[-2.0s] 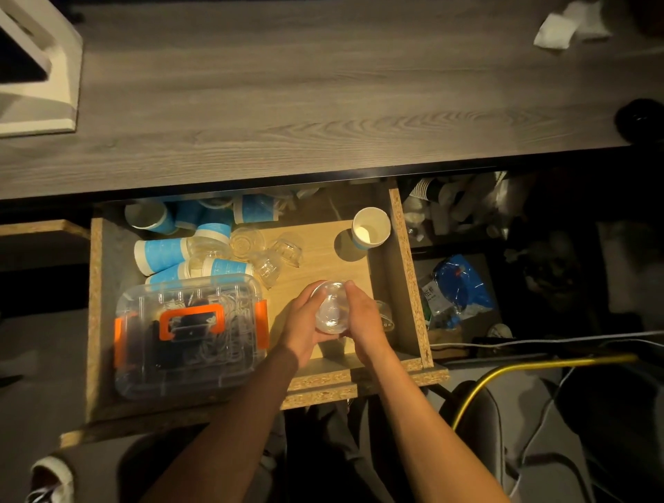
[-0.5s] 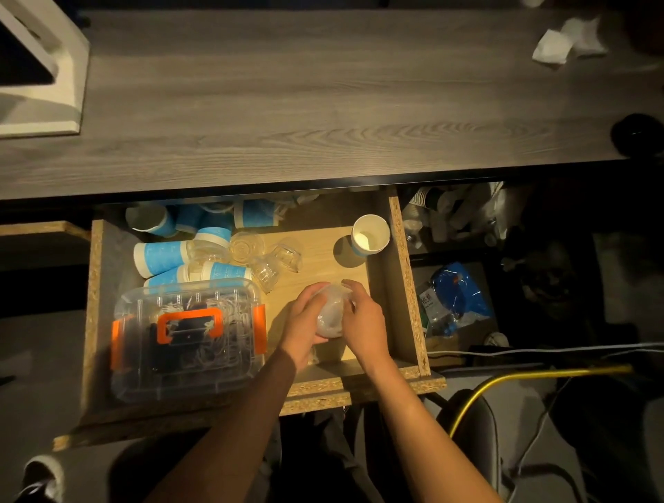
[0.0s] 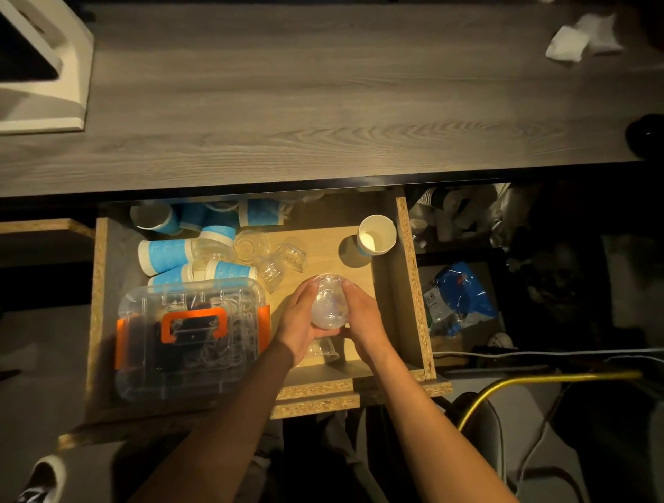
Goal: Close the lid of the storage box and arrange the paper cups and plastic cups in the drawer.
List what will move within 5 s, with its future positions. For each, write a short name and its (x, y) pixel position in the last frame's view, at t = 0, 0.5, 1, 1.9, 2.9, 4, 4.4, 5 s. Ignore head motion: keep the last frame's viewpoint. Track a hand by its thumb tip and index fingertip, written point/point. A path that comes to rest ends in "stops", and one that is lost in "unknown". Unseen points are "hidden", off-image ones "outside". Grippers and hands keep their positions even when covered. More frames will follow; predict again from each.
stack of clear plastic cups: (329, 302) (286, 285) (269, 286) (224, 288) (184, 253) (207, 266) (216, 271) (241, 297)
clear plastic cup: (323, 349) (324, 346) (317, 278) hidden hidden hidden hidden hidden
clear plastic cup: (270, 273) hidden hidden hidden (218, 211) hidden hidden hidden
clear plastic cup: (292, 254) (292, 254) (292, 254) (292, 254) (292, 254) (292, 254) (303, 258) (259, 278)
left hand: (317, 283)/(324, 280) (271, 267)/(279, 262) (242, 266)/(256, 259) (211, 262)/(229, 251) (160, 239)/(166, 227) (185, 253)/(186, 247) (195, 257)/(197, 251) (218, 273)/(231, 268)
right hand: (344, 280)/(325, 283) (313, 354)/(323, 329) (333, 268)/(334, 254) (231, 236)/(227, 240) (264, 206)/(268, 192) (288, 252)/(302, 229) (311, 249)/(311, 240) (268, 270)/(256, 247)

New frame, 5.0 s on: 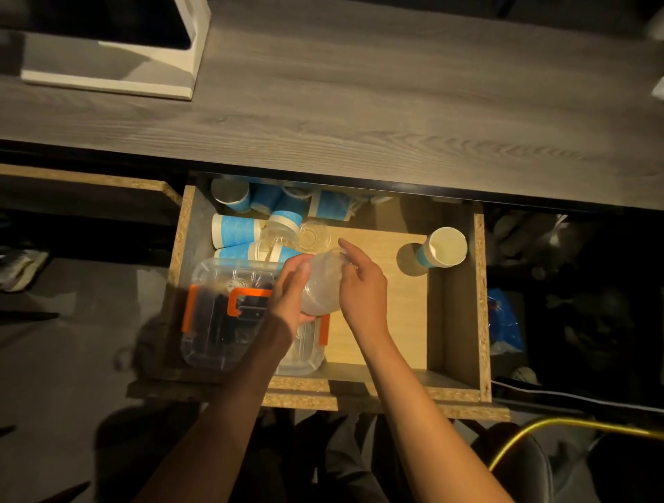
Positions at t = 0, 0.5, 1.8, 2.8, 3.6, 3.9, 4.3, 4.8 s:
stack of clear plastic cups: (320, 285) (296, 280) (213, 249) (310, 283) (351, 277) (285, 255) (251, 245) (263, 251)
clear plastic cup: (277, 240) (277, 240) (279, 214) (316, 270) hidden hidden hidden hidden
clear plastic cup: (314, 236) (314, 236) (314, 236) (314, 236) (314, 236) (314, 236) (308, 236) (342, 220)
left hand: (304, 258)/(313, 255) (274, 247)/(301, 249) (186, 233)/(192, 228) (301, 261)/(305, 252) (337, 262)/(339, 251) (279, 242)/(267, 236) (224, 228)/(233, 230) (238, 229)/(242, 229)
right hand: (350, 263)/(340, 239) (310, 239)/(313, 227) (303, 212)/(303, 205) (338, 255)/(321, 248) (381, 249)/(355, 253) (346, 257)/(346, 249) (306, 245)/(311, 220) (328, 228)/(355, 191)

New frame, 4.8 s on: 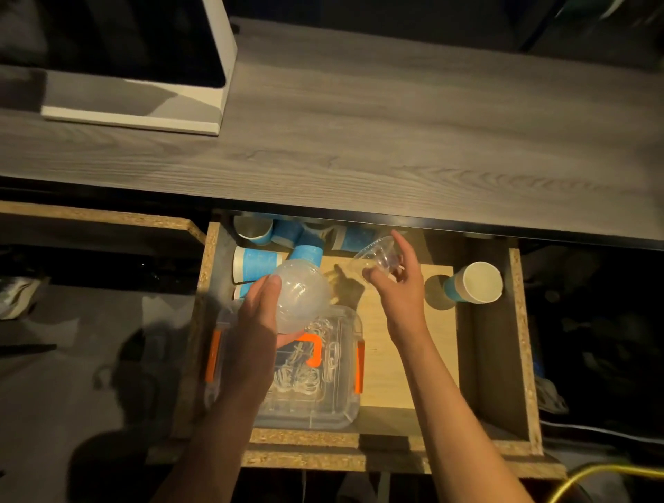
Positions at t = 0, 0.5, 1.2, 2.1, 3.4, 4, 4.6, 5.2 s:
stack of clear plastic cups: (299, 296) (322, 315) (307, 308) (299, 302) (299, 309) (356, 337) (369, 334) (332, 287)
clear plastic cup: (378, 259) (335, 299) hidden hidden hidden hidden hidden hidden
clear plastic cup: (319, 229) (319, 229) (319, 229) (319, 229) (351, 257) (369, 319) hidden hidden
left hand: (276, 275)/(275, 271) (296, 282)/(316, 287) (290, 281)/(304, 282) (286, 285)/(292, 271) (279, 288)/(282, 285) (346, 311)/(346, 305) (360, 307)/(363, 305) (312, 273)/(313, 267)
right hand: (365, 268)/(393, 230) (320, 325)/(335, 290) (324, 313)/(307, 299) (327, 258)/(297, 260) (346, 283)/(352, 287) (355, 329)/(373, 277) (367, 330)/(371, 282) (391, 264)/(398, 252)

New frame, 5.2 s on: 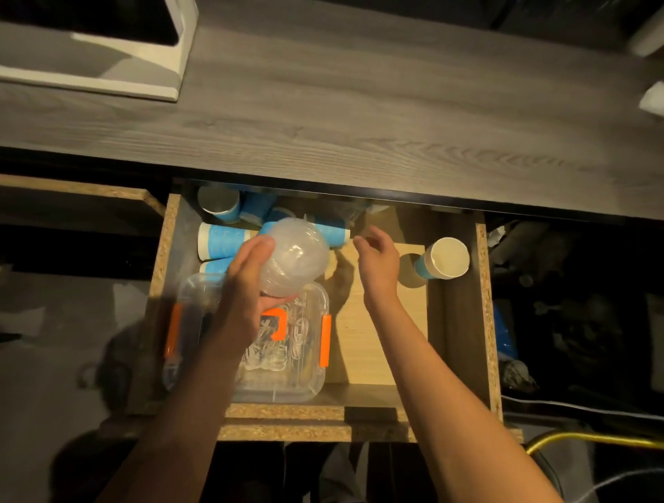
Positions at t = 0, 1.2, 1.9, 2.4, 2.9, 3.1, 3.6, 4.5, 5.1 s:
stack of clear plastic cups: (293, 256) (300, 282) (388, 300) (402, 300) (376, 299) (372, 296) (365, 297) (371, 304) (371, 301)
clear plastic cup: (351, 213) (379, 250) (418, 286) hidden hidden hidden hidden hidden hidden
clear plastic cup: hidden hidden hidden hidden hidden hidden (404, 211) (376, 301) hidden
left hand: (271, 241)/(273, 236) (277, 267)/(277, 261) (396, 285)/(382, 270) (397, 284)/(389, 280) (371, 290)/(362, 282) (363, 290)/(353, 279) (353, 295)/(343, 282) (350, 289)/(345, 287) (351, 285)/(359, 278)
right hand: (357, 237)/(365, 226) (399, 245)/(395, 235) (420, 284)/(410, 261) (423, 282)/(404, 279) (388, 289)/(380, 286) (404, 263)/(388, 267) (399, 234)/(397, 229) (397, 292)/(393, 272) (388, 277)/(383, 269)

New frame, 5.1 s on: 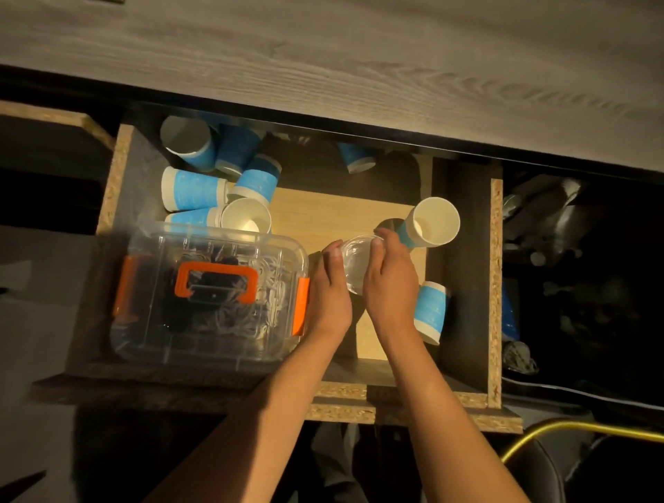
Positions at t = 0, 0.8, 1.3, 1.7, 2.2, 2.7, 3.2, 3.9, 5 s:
stack of clear plastic cups: (359, 265) (386, 272) (438, 281) (447, 285) (437, 291) stops
blue paper cup: (430, 311) (417, 318) (428, 338) (428, 338) (420, 335) (373, 331) (238, 240) (120, 209) (41, 196)
blue paper cup: (246, 218) (246, 218) (246, 218) (246, 218) (246, 218) (246, 218) (246, 218) (250, 193) hidden
left hand: (335, 244)/(347, 238) (368, 245)/(372, 243) (426, 260)/(434, 257) (443, 252)/(439, 260) (404, 289)/(404, 309) (373, 287)/(375, 275) (267, 275)/(250, 229) (140, 213)/(129, 187) (60, 174)/(60, 144)
right hand: (379, 236)/(375, 229) (435, 285)/(413, 293) (455, 286)/(453, 273) (473, 292)/(451, 293) (408, 327)/(421, 324) (372, 306)/(363, 317) (264, 174)/(240, 194) (276, 192)/(275, 179) (217, 194)/(226, 203)

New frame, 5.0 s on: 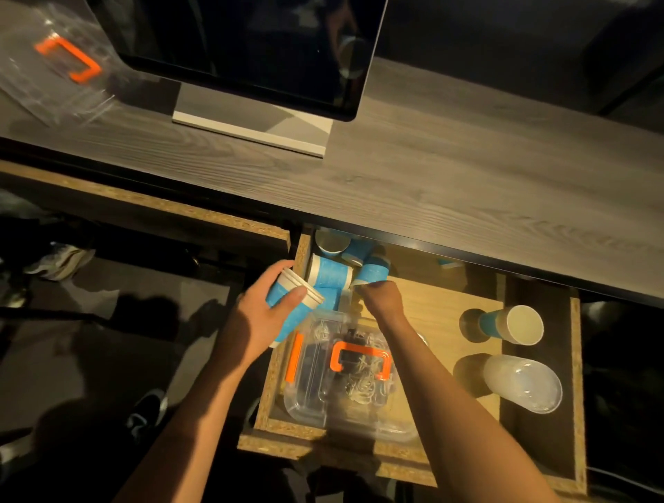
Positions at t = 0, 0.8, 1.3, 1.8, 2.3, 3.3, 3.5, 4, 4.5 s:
blue paper cup: (290, 304) (310, 302) (369, 324) (383, 330) (359, 330) (331, 326) (325, 325) (313, 326) (267, 302)
blue paper cup: (330, 274) (362, 264) (380, 292) hidden hidden hidden hidden hidden hidden
blue paper cup: (371, 272) (371, 272) (371, 272) (371, 272) (377, 304) (375, 291) (357, 298) (339, 296) hidden
left hand: (301, 289)/(293, 263) (318, 285)/(310, 256) (379, 297)/(375, 264) (382, 300)/(377, 282) (358, 311)/(347, 286) (353, 337)/(339, 274) (344, 330)/(336, 272) (332, 310)/(332, 268) (279, 296)/(267, 254)
right hand: (357, 287)/(361, 293) (390, 262)/(388, 251) (403, 291)/(384, 307) (430, 291)/(421, 287) (372, 312)/(384, 286) (388, 283)/(376, 281) (372, 286)/(366, 264) (363, 263)/(334, 270) (298, 299)/(328, 289)

